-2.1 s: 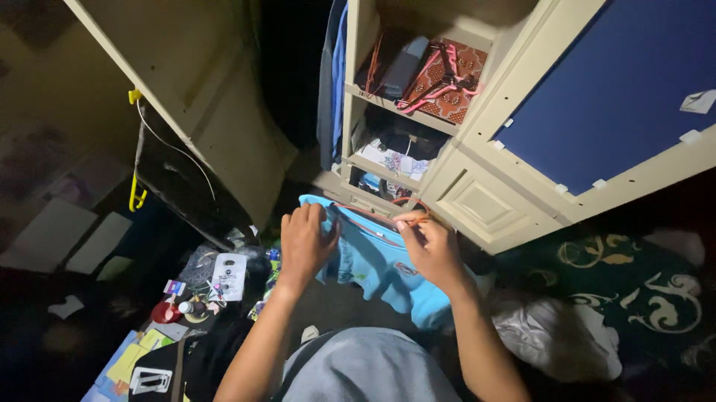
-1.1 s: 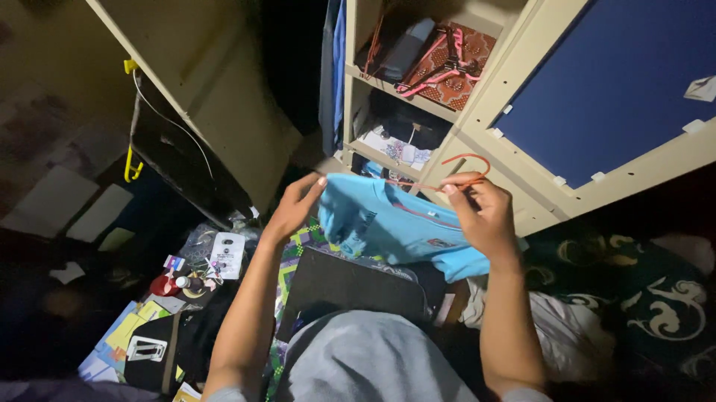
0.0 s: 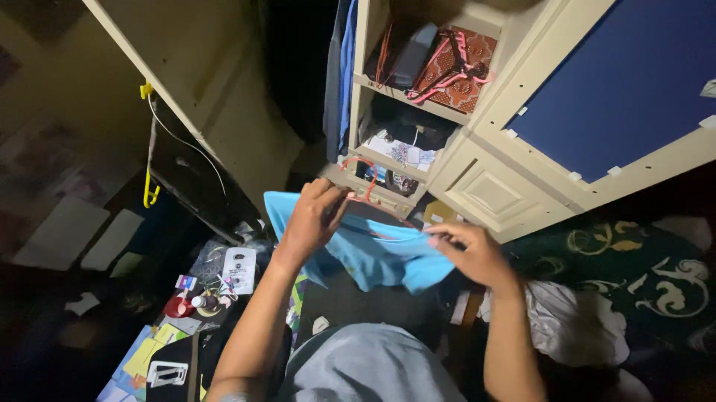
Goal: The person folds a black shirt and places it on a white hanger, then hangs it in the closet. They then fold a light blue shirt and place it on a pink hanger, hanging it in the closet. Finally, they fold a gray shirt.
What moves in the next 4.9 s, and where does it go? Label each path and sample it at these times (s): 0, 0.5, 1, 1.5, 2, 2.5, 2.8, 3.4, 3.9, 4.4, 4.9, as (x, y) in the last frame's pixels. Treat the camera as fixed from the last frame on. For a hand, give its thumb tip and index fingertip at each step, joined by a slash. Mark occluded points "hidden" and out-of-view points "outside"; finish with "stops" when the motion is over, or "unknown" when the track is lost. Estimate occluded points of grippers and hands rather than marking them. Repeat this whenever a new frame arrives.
light blue shirt on an orange hanger: (369, 248) (79, 56) outside outside outside outside outside outside outside outside outside
left hand: (352, 201)/(352, 198) (297, 193)/(294, 169) (279, 207)/(272, 212) (285, 176)/(281, 182) (286, 118)/(280, 128) (259, 68)/(256, 78) (251, 36)/(248, 44) outside outside outside outside
right hand: (430, 241)/(424, 230) (331, 255)/(326, 243) (274, 198)/(272, 181) (277, 159)/(273, 146) (292, 95)/(291, 91) (287, 41)/(285, 41) (309, 14)/(326, 6) (346, 41)/(347, 44) (337, 44)/(338, 37) (340, 48)/(339, 51) (333, 33)/(336, 38)

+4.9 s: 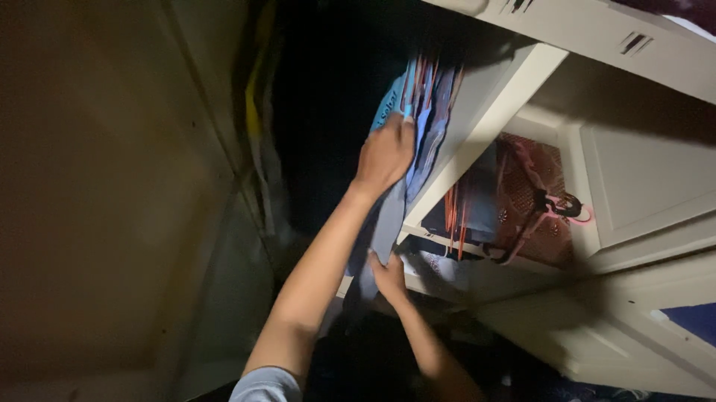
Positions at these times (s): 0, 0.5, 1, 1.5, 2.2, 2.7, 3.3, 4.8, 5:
light blue shirt on an orange hanger: (387, 112) (344, 186) (325, 228) stops
left hand: (406, 118)/(403, 127) (318, 221)/(318, 219) (307, 308)/(294, 303) (370, 239)/(348, 219) (329, 284)/(314, 277) (364, 311)/(353, 285) outside outside outside
right hand: (369, 249)/(371, 247) (350, 285)/(365, 281) (346, 313)/(348, 306) (371, 261)/(376, 242) (360, 258)/(366, 244) (362, 309)/(356, 301) outside outside outside

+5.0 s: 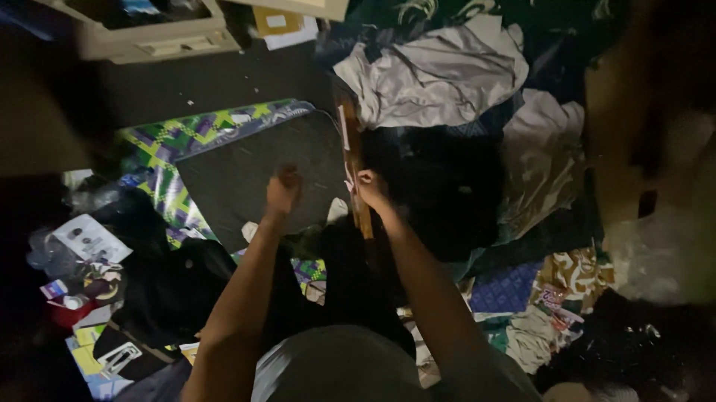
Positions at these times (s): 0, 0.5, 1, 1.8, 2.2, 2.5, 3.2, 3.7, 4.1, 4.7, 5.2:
dark gray shirt: hidden (410, 156) (421, 175) (230, 164) (196, 232) (203, 262) outside (20, 336) (122, 138) (180, 259) (124, 209)
left hand: (301, 175)/(297, 173) (301, 182)/(298, 176) (318, 200)/(302, 196) (209, 195)/(176, 169) (151, 228)/(99, 199) (107, 263)/(113, 253) outside outside outside outside/(107, 392) (185, 313)/(115, 304)
right hand: (355, 179)/(356, 174) (396, 196)/(402, 196) (395, 160)/(397, 155) (281, 151)/(254, 114) (167, 149)/(144, 149) (172, 169)/(187, 173) (63, 356)/(105, 320) outside (279, 165)/(296, 141) (150, 124)/(165, 118) (174, 109)/(175, 121)

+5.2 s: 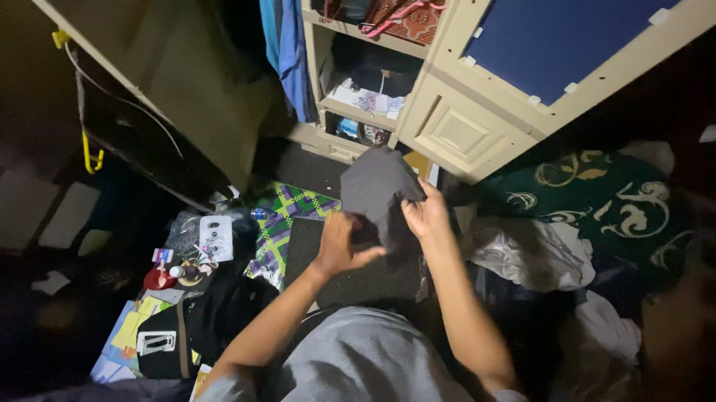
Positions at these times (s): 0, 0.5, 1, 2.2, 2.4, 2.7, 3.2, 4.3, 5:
dark gray shirt: (380, 195) (397, 170) (373, 202) (402, 204) (400, 212) (365, 226) (358, 195) (372, 209) (358, 191)
left hand: (382, 248)/(360, 225) (355, 183)/(364, 168) (364, 155)/(366, 152) (398, 199)/(383, 198) (383, 179)/(373, 198) (368, 174)/(359, 193) (364, 207)/(346, 194) (377, 191)/(368, 193) (352, 170)/(345, 174)
right hand: (419, 174)/(412, 179) (442, 159)/(432, 164) (413, 184)/(413, 174) (393, 171)/(394, 143) (421, 189)/(423, 164) (418, 187)/(418, 178) (382, 188)/(383, 176) (347, 207)/(347, 199) (342, 194)/(339, 180)

